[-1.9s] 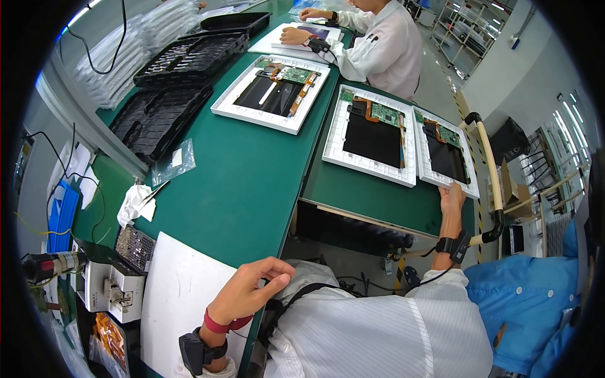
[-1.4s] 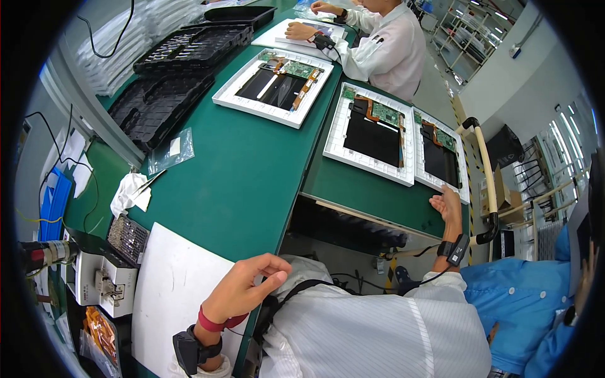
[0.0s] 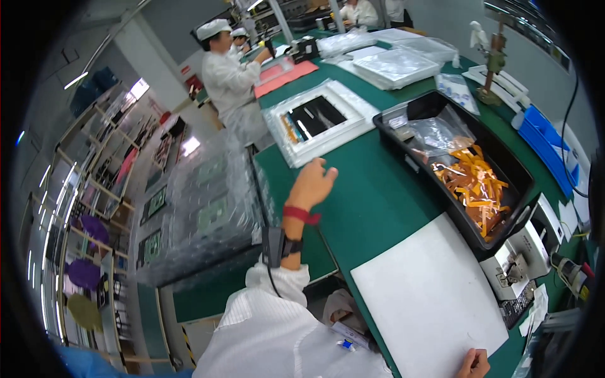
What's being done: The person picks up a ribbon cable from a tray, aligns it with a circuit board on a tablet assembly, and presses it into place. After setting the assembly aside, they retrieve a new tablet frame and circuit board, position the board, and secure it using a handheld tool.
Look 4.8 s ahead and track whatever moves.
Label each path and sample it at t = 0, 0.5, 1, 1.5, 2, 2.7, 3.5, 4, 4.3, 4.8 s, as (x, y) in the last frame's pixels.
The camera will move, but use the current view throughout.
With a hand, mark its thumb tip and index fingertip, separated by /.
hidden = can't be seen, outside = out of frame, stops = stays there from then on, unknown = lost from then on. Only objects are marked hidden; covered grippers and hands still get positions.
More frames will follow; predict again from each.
white tablet frame with black screen: (315, 118) (317, 117) (313, 113) (327, 99) (401, 151) (439, 272) (437, 328) (440, 321) stops
left hand: (335, 170)/(326, 166) (299, 144)/(291, 145) (289, 138)/(290, 139) (311, 129)/(314, 128) (359, 245)/(358, 223) (334, 325)/(362, 289) (378, 288)/(385, 278) (384, 287)/(395, 272) (385, 280)/(394, 267) (400, 274)/(392, 254)
right hand: (473, 350)/(471, 352) (468, 353)/(468, 355) (469, 349)/(467, 351) (468, 353)/(467, 355) (431, 361)/(445, 342) (435, 360)/(441, 339) outside/(443, 375) (451, 376)/outside (453, 375)/outside (464, 371)/outside

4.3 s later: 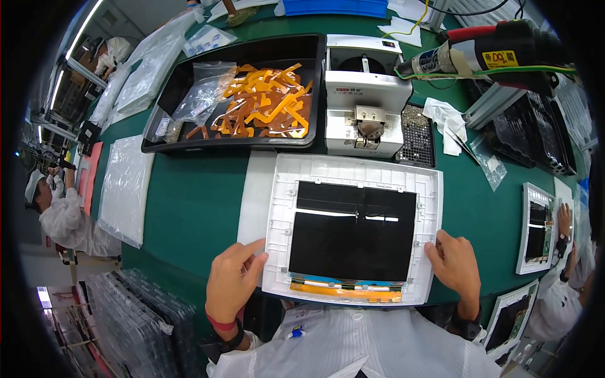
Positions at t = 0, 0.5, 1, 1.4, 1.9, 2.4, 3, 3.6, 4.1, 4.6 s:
black plate with green circuit board: hidden hidden hidden outside outside hidden (329, 276) (345, 211) (329, 229) (337, 238)
left hand: (264, 256)/(259, 239) (271, 237)/(249, 229) (128, 375)/(124, 375) outside/(140, 375) outside unknown
right hand: (429, 246)/(439, 252) (435, 231)/(442, 237) (448, 197)/(452, 213) (445, 200)/(452, 215) (446, 198)/(449, 211) (446, 201)/(448, 211) (410, 267)/(397, 238) (420, 233)/(417, 226) (389, 257)/(388, 247) (405, 223)/(394, 219)

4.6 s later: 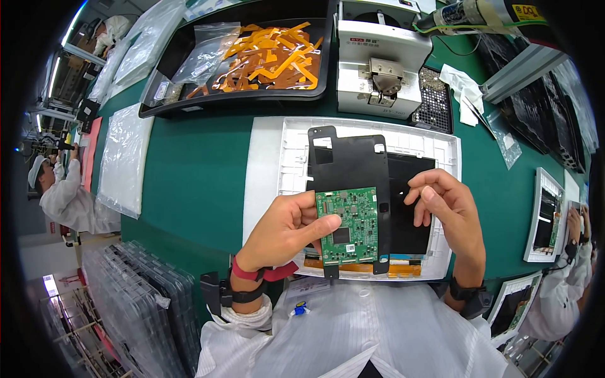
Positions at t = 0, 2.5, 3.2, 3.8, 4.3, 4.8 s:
black plate with green circuit board: (350, 201) (296, 158) (384, 211) (441, 199) (436, 206) (426, 206)
left hand: (338, 219)/(340, 216) (283, 182)/(289, 161) (369, 233)/(370, 214) (352, 267)/(353, 256) (375, 282)/(371, 269) (366, 274)/(372, 269)
right hand: (423, 189)/(411, 184) (534, 214)/(527, 167) (433, 174)/(422, 170) (481, 156)/(471, 150) (478, 163)/(471, 150) (464, 163)/(456, 158)

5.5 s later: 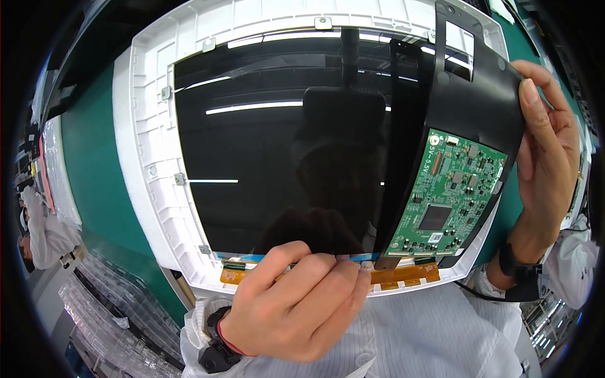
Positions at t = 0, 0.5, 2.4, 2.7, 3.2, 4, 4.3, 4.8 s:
black plate with green circuit board: (458, 161) (453, 161) (452, 163) (445, 158) (440, 148) (438, 144) stops
left hand: (345, 285)/(353, 273) (360, 280)/(362, 273) (363, 279)/(363, 275) (362, 284)/(363, 276) (368, 290)/(376, 269) (368, 292)/(381, 265) (369, 292)/(382, 263) (356, 310)/(376, 273)
right hand: (523, 80)/(500, 59) (524, 87)/(497, 62) (504, 92)/(492, 75) (499, 91)/(487, 74) (489, 83)/(481, 71) (474, 87)/(482, 74) (471, 89)/(480, 78) (464, 84)/(474, 76)

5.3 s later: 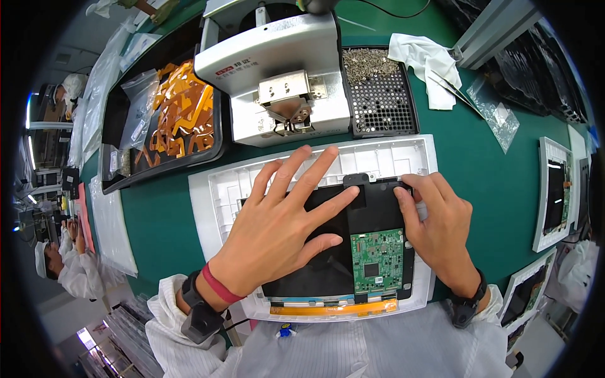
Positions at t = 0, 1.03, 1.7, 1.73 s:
left hand: (337, 241)/(350, 196) (327, 231)/(352, 194) (336, 228)/(357, 193) (338, 228)/(358, 194)
right hand: (400, 191)/(407, 183) (414, 198)/(430, 176) (376, 64)/outside (363, 50)/outside

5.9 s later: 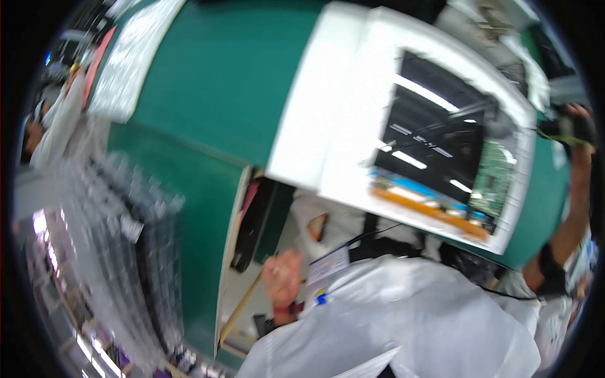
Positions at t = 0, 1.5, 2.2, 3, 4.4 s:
small green circuit board: hidden (516, 95) (506, 96) (509, 99) (514, 119)
black and red electric screwdriver: (569, 129) (583, 171) (588, 184) hidden (508, 18)
left hand: (276, 265)/(283, 267) (514, 84)/(500, 89) (499, 84)/(484, 93) (501, 87)/(487, 98) (490, 96)/(491, 90)

